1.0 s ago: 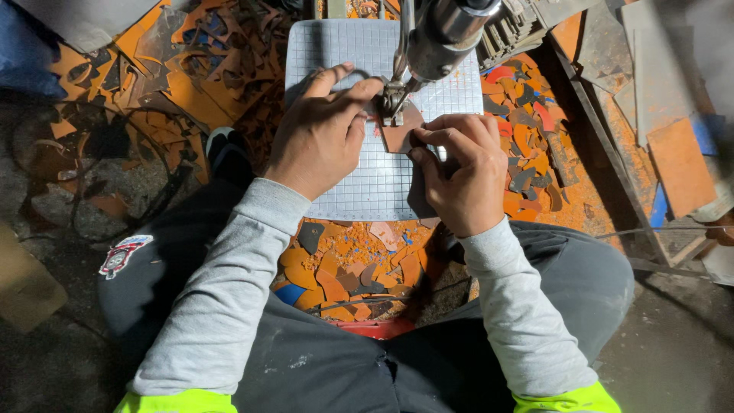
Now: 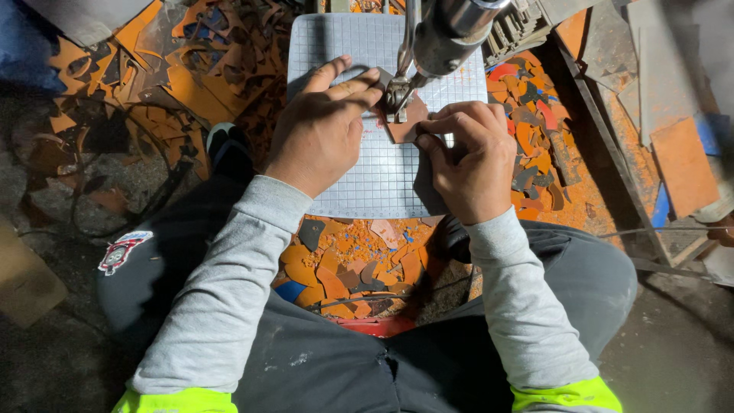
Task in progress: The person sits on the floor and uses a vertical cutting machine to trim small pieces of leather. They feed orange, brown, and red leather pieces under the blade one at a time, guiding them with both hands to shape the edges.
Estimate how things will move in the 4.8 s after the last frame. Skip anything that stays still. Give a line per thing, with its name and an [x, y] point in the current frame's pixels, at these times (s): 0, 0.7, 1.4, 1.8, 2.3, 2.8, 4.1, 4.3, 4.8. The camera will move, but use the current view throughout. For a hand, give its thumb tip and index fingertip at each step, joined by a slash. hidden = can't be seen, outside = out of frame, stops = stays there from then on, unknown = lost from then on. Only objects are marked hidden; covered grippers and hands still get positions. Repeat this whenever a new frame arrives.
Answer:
brown leather piece: [406, 119] [407, 115] [405, 108] [404, 106] [405, 103] [405, 100] [410, 90] [414, 89] [443, 84]
curved brown leather offcut: hidden hidden hidden hidden hidden hidden [379, 72] [380, 73] [361, 123]
left hand: [356, 107]/[373, 94] [351, 103]/[371, 91] [347, 103]/[366, 89] [346, 101]/[365, 86] [343, 99]/[364, 81] [341, 98]/[364, 76] [345, 101]/[363, 76] [344, 101]/[361, 77] [348, 133]/[338, 114]
right hand: [423, 141]/[428, 126] [426, 134]/[427, 119] [425, 125]/[427, 111] [425, 121]/[428, 108] [426, 117]/[426, 103] [426, 111]/[427, 101] [425, 102]/[427, 91] [424, 103]/[429, 91] [457, 102]/[466, 97]

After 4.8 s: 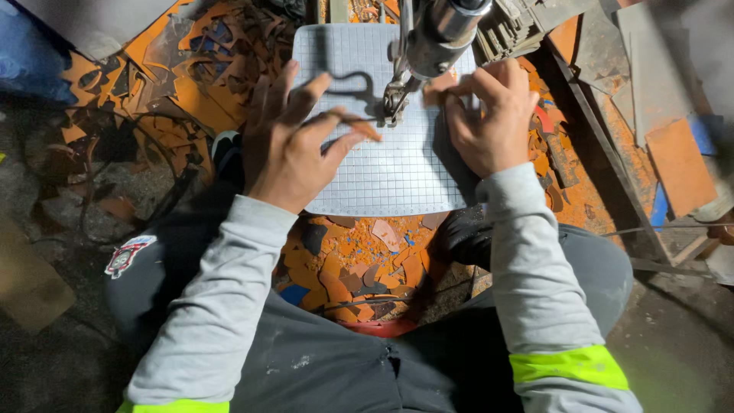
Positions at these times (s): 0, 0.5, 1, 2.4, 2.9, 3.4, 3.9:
brown leather piece: [439, 86] [479, 92] hidden hidden hidden hidden hidden
curved brown leather offcut: [360, 125] [213, 83] [218, 123] hidden hidden hidden hidden
red leather piece: hidden hidden hidden [427, 162] [410, 171] [408, 165] [387, 157]
left hand: [347, 135]/[337, 116] [222, 106]/[208, 89] [239, 104]/[223, 88] [297, 119]/[288, 105] [395, 200]/[382, 177] [385, 208]/[386, 172] [361, 193]/[364, 170]
right hand: [454, 103]/[462, 98] [505, 116]/[504, 126] [382, 208]/[385, 202] [451, 178]/[463, 159] [425, 216]/[418, 185] [404, 209]/[423, 164] [385, 196]/[408, 145]

